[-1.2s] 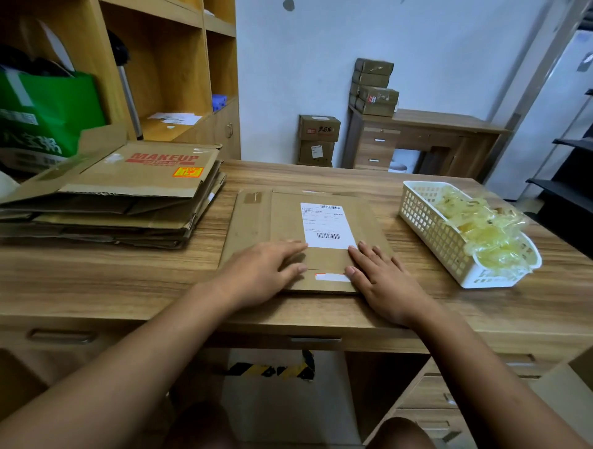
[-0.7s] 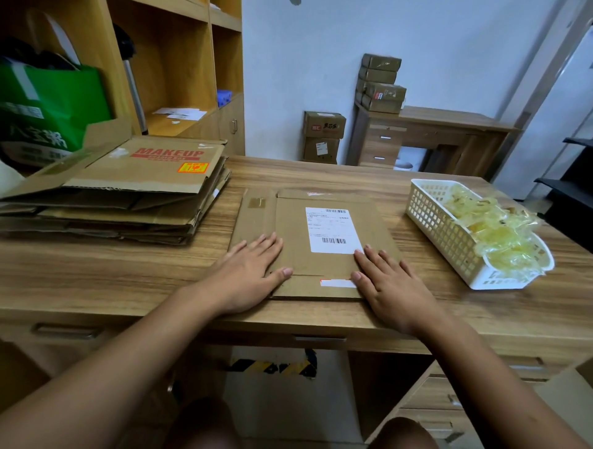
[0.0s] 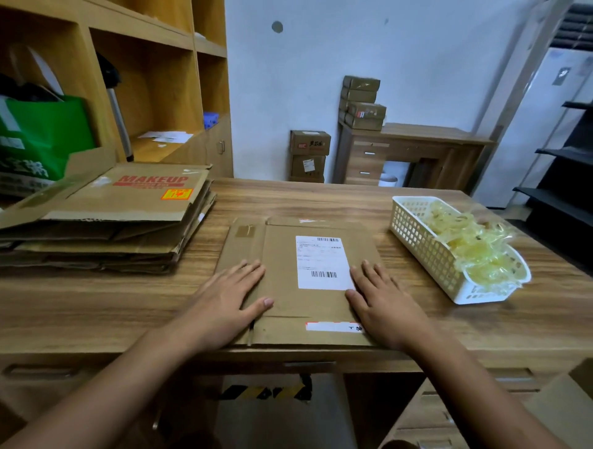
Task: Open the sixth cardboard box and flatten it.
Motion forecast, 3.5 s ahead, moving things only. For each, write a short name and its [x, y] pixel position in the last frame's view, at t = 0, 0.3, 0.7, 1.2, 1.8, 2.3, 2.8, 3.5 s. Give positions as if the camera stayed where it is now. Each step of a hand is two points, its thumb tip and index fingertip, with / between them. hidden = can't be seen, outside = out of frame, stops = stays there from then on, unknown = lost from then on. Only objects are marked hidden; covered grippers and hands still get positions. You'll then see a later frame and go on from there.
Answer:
flattened cardboard box with white shipping label: [300, 276] [300, 275] [301, 277] [301, 280] [201, 207] [100, 153] [119, 206] [118, 208]
left hand: [271, 298]/[265, 260] [270, 297]/[263, 256] [270, 294]/[262, 258] [234, 283]/[220, 258] [95, 211]/[87, 171] outside/[2, 124] [73, 216]/[88, 199] [88, 221]/[93, 201]
right hand: [348, 289]/[352, 264] [343, 290]/[352, 264] [343, 290]/[351, 264] [364, 295]/[383, 272] [296, 226]/[304, 198] [165, 159]/[175, 167] [169, 211]/[183, 204] [145, 219]/[163, 201]

